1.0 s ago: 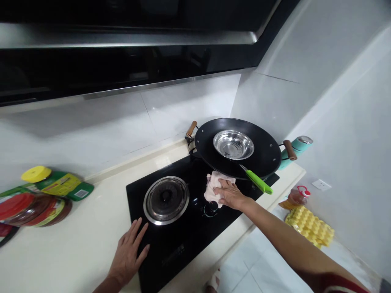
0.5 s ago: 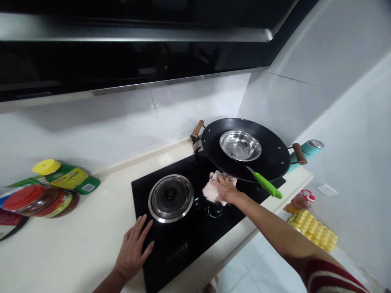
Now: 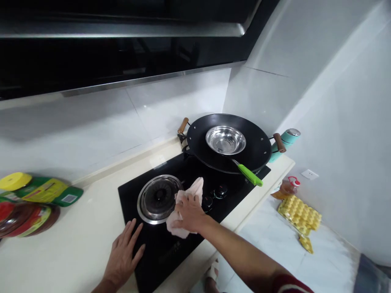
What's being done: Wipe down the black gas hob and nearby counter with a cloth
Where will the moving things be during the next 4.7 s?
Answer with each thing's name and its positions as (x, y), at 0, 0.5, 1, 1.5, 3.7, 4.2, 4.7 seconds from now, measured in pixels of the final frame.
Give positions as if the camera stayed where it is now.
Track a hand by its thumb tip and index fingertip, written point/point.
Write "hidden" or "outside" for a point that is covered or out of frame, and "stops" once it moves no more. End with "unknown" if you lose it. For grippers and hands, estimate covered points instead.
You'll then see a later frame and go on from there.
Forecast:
pale pink cloth: (185, 208) (223, 220) (219, 199) (215, 181) hidden (251, 188) (219, 222)
right hand: (168, 228)/(174, 210) (220, 224)/(219, 207) unknown

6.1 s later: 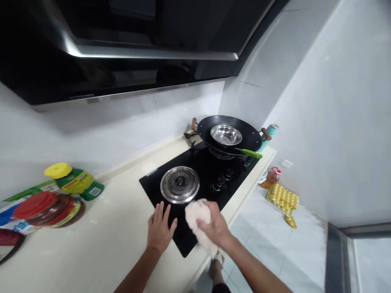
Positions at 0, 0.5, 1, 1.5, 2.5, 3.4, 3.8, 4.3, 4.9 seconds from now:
pale pink cloth: (200, 222) (186, 216) (183, 228) (195, 205) (212, 227) (178, 230) (192, 223) (155, 224) (149, 177)
left hand: (173, 218)/(169, 205) (166, 219)/(165, 207) (190, 237)/(191, 222) (197, 190)/(198, 195) (234, 235)/(231, 216) (189, 227)/(190, 217) (214, 224)/(212, 212) (166, 221)/(155, 209) (163, 172)/(155, 166)
right hand: (198, 221)/(201, 203) (178, 219)/(183, 204) (231, 195)/(231, 190) (235, 191)/(237, 185) stops

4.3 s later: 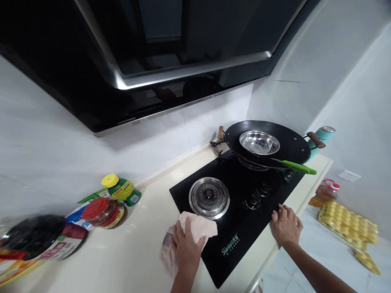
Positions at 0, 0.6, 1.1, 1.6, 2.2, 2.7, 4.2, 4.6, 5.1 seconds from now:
pale pink cloth: (186, 237) (179, 186) (189, 173) (157, 193) (180, 260) (173, 283) outside (143, 235) (161, 205)
left hand: (197, 235)/(186, 220) (192, 181)/(184, 174) (197, 173)/(194, 167) (165, 191)/(162, 184) (192, 261)/(190, 242) outside/(181, 263) outside/(173, 292) (155, 228)/(147, 217) (173, 197)/(167, 192)

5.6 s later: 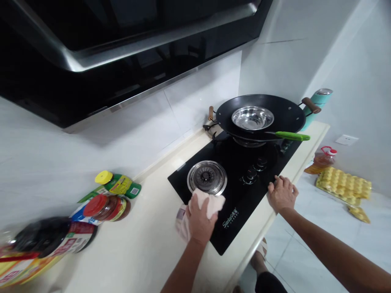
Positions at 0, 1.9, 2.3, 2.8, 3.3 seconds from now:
pale pink cloth: (199, 213) outside (212, 289) outside (157, 282)
left hand: (212, 212)/(207, 200) outside outside/(214, 270) outside/(166, 285) (167, 284)/(149, 276)

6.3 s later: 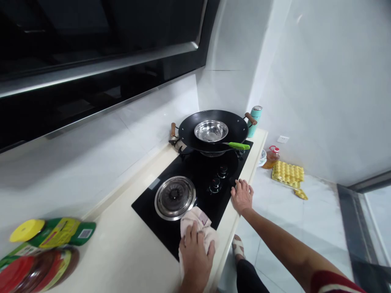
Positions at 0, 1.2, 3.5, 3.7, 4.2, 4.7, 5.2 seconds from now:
pale pink cloth: (197, 238) (225, 203) (212, 170) (202, 168) (185, 166) (181, 174) (200, 198)
right hand: (234, 187)/(235, 181) (224, 210)/(221, 200) (212, 178)/(206, 169) (202, 176)/(197, 166) (175, 171)/(179, 164) (174, 182)/(173, 174) (204, 216)/(192, 202)

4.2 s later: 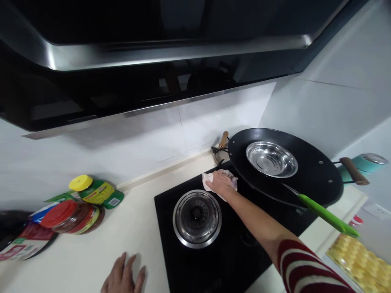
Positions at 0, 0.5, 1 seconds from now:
pale pink cloth: (219, 181) (212, 188) (224, 233)
right hand: (207, 182)/(213, 176) (202, 194)/(203, 184) (221, 262)/(213, 230)

